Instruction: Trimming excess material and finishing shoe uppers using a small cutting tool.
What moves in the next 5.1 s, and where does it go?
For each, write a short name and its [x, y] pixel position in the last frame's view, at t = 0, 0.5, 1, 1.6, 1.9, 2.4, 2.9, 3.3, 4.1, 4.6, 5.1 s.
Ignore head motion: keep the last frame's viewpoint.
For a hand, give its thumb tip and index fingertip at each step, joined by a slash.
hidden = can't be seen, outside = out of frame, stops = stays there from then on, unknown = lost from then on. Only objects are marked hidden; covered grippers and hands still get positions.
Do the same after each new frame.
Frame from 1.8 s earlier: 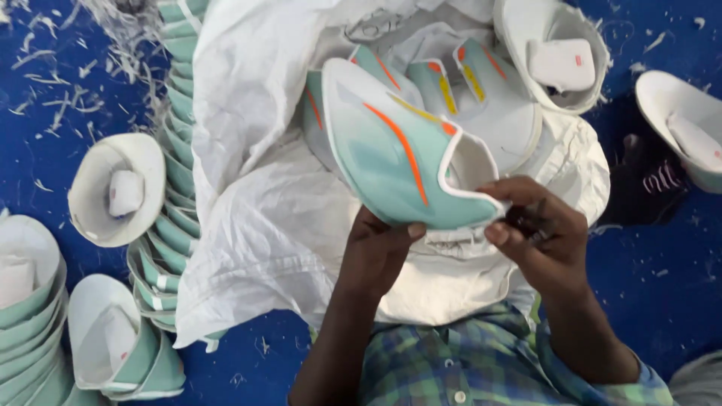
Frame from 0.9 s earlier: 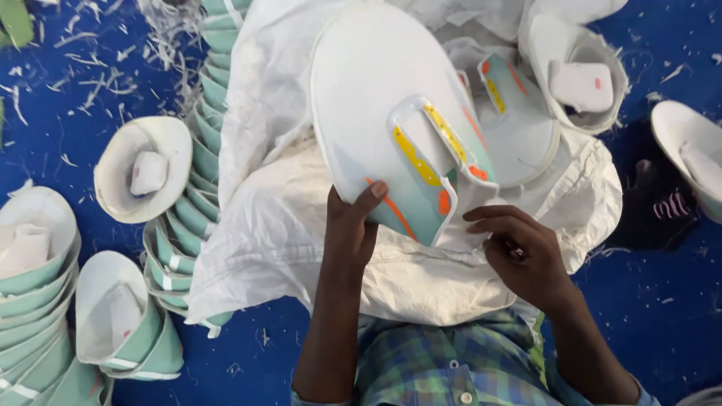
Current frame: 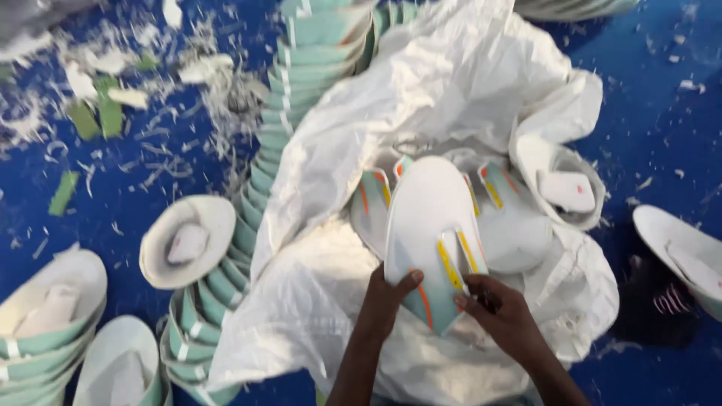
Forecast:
mint and white shoe upper: [434, 242] [429, 253] [444, 242] [422, 200] [421, 193] [411, 194] [450, 309] [502, 342] hidden hidden hidden
mint and white shoe upper: [373, 209] [373, 209] [373, 209] [373, 209] [373, 209] [373, 209] [373, 209] [373, 209] [373, 209] [388, 203] [383, 206]
small dark thread snips: [483, 300] [481, 311] [536, 280] [496, 249] [488, 244] [480, 248] hidden hidden [468, 266] [458, 219] hidden
left hand: [417, 273]/[416, 258] [406, 269]/[403, 246] [389, 246]/[392, 225] [348, 241]/[374, 222] [346, 245]/[373, 218] [317, 243]/[375, 223] [330, 222]/[357, 211] [333, 229]/[346, 219] [386, 248]/[365, 223] [396, 266]/[384, 225] [398, 266]/[384, 225]
right hand: [461, 301]/[462, 284] [459, 305]/[460, 290] [549, 256]/[520, 256] [466, 235]/[478, 211] [460, 227]/[474, 202] [454, 229]/[466, 221] [511, 287]/[506, 269] [565, 314]/[559, 305] [450, 233]/[462, 219] [445, 223]/[452, 208] [443, 229]/[449, 216]

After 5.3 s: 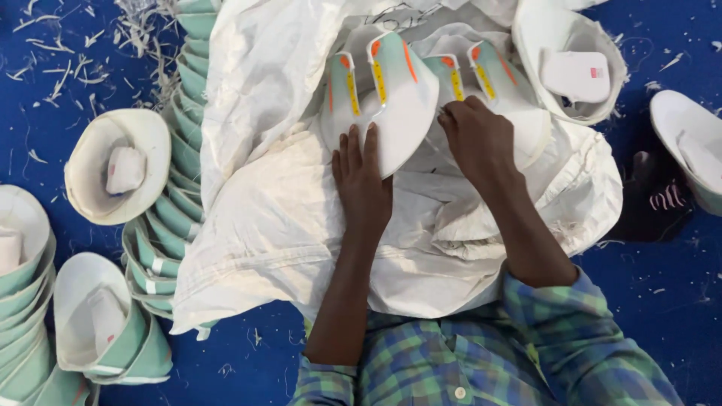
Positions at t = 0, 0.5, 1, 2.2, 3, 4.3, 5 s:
mint and white shoe upper: [379, 107] [383, 105] [383, 93] [484, 90] [539, 76] [430, 174] [411, 143]
small dark thread snips: hidden hidden [506, 143] [562, 155] [601, 148] [512, 178] [456, 193]
left hand: [389, 174]/[371, 127] [380, 163]/[366, 127] [343, 170]/[337, 150] [399, 169]/[385, 138] [348, 163]/[297, 129] [341, 154]/[350, 177] [413, 170]/[414, 194]
right hand: [445, 120]/[450, 113] [418, 129]/[421, 125] [484, 129]/[490, 102] [539, 126]/[563, 111] [588, 117]/[608, 107] [491, 189]/[499, 157] [448, 201]/[448, 165]

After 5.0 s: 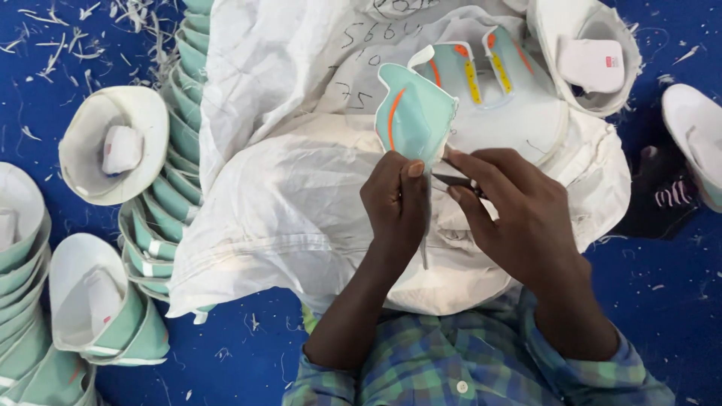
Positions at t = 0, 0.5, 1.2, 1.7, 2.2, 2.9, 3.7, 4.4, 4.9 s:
mint and white shoe upper: [415, 130] [423, 137] [458, 199] [433, 247] [427, 245] [441, 254] [434, 202] [442, 198] [432, 196]
small dark thread snips: [460, 183] [487, 177] [575, 151] [495, 183] [455, 194] [476, 195] [521, 188] [525, 177] [528, 167]
left hand: [416, 158]/[415, 183] [437, 170]/[435, 191] [378, 189]/[311, 111] [411, 224]/[417, 193] [426, 213]/[397, 135] [441, 235]/[399, 134] [352, 190]/[351, 183] [379, 193]/[379, 193] [370, 200]/[359, 182]
right hand: [452, 191]/[452, 153] [464, 177]/[472, 162] [545, 173]/[537, 147] [467, 209]/[448, 192] [444, 207]/[435, 180] [459, 210]/[458, 194] [488, 189]/[508, 161] [424, 214]/[398, 180] [508, 166]/[524, 134]

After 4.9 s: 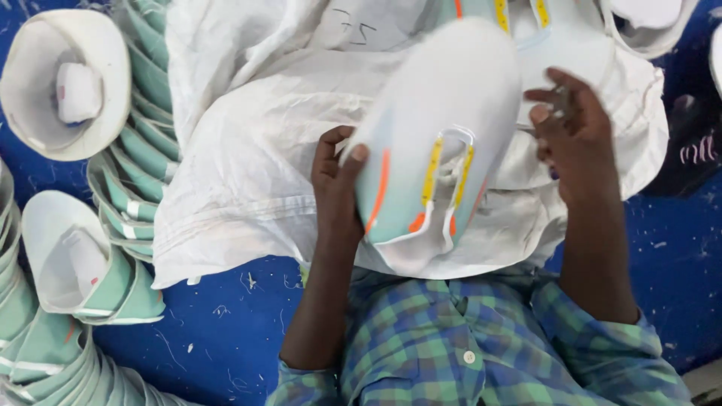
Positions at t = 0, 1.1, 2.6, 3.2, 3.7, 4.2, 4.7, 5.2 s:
mint and white shoe upper: [440, 147] [411, 151] [407, 149] [412, 137] [399, 146] [405, 176] [387, 127] outside
small dark thread snips: [561, 113] [516, 125] [429, 125] [476, 120] [497, 139] [523, 135] [556, 109] [565, 59]
left hand: [367, 154]/[354, 131] [324, 16]/outside [423, 88]/[413, 96] [349, 64]/[356, 63] [343, 85]/[288, 36] [361, 133]/[340, 110] [318, 77]/[306, 57] [431, 132]/[402, 88]
right hand: [536, 112]/[561, 69] [481, 132]/[488, 104] [423, 132]/[429, 119] [454, 130]/[466, 109] [465, 148]/[478, 105] [483, 136]/[485, 126] [547, 97]/[535, 70] [540, 19]/[533, 6]

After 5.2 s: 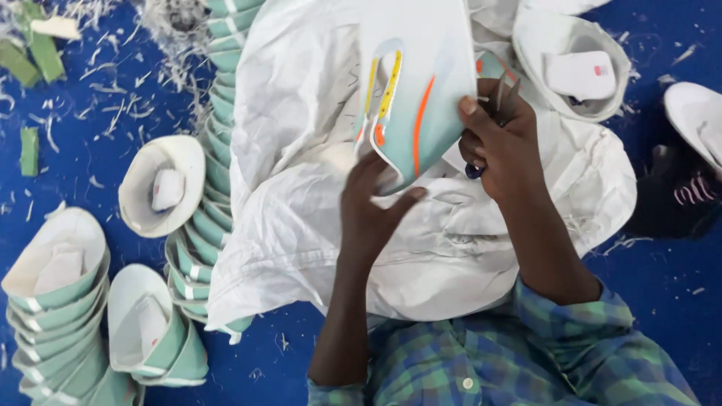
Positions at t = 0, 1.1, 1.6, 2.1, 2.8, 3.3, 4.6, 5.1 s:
mint and white shoe upper: [415, 85] [408, 166] [409, 167] [422, 163] [417, 164] [457, 144] [400, 152] [390, 158]
small dark thread snips: [494, 122] [478, 163] [476, 172] [484, 181] [467, 188] [516, 147] [482, 172] [468, 170]
left hand: [416, 181]/[392, 154] [411, 221]/[407, 211] [406, 208]/[360, 184] [438, 184]/[432, 176] [416, 173]/[410, 181] [352, 175]/[317, 151] [362, 195]/[357, 172] [378, 195]/[349, 172]
right hand: [468, 102]/[465, 95] [442, 171]/[444, 169] [443, 167]/[452, 165] [442, 180]/[455, 175] [441, 191]/[444, 178] [489, 145]/[491, 135] [455, 167]/[456, 170] [441, 176]/[444, 175]

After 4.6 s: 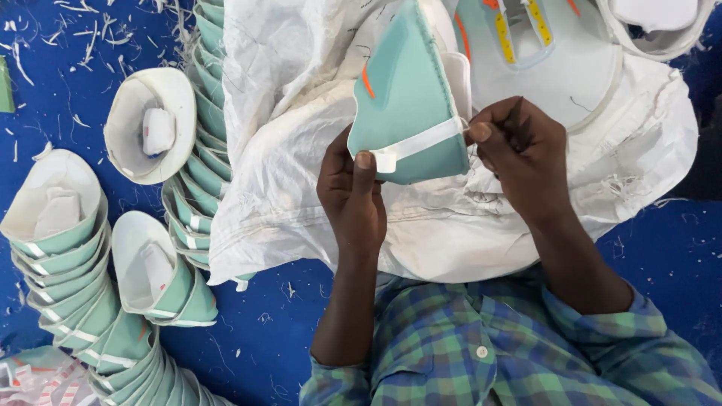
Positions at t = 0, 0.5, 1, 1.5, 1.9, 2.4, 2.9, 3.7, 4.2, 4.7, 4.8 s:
mint and white shoe upper: [412, 101] [399, 110] [413, 156] [419, 154] [419, 154] [420, 154] [422, 153] [430, 148] [423, 141] stops
small dark thread snips: [513, 133] [495, 128] [465, 146] [460, 162] [456, 164] [455, 170] [450, 169] [495, 173] [460, 170] stops
left hand: [363, 156]/[358, 125] [383, 162]/[348, 132] [422, 159]/[412, 158] [428, 158]/[420, 157] [426, 158]/[419, 156] [422, 157]/[416, 160] [427, 158]/[419, 163] [369, 155]/[334, 131] [425, 160]/[437, 152] stops
right hand: [479, 124]/[479, 128] [460, 135]/[464, 133] [454, 153]/[449, 117] [435, 175]/[435, 158] [430, 174]/[431, 159] [430, 175]/[431, 160] [431, 179]/[432, 158] [467, 196]/[466, 163] [462, 189]/[458, 153] [453, 189]/[453, 159] [454, 187]/[457, 159]

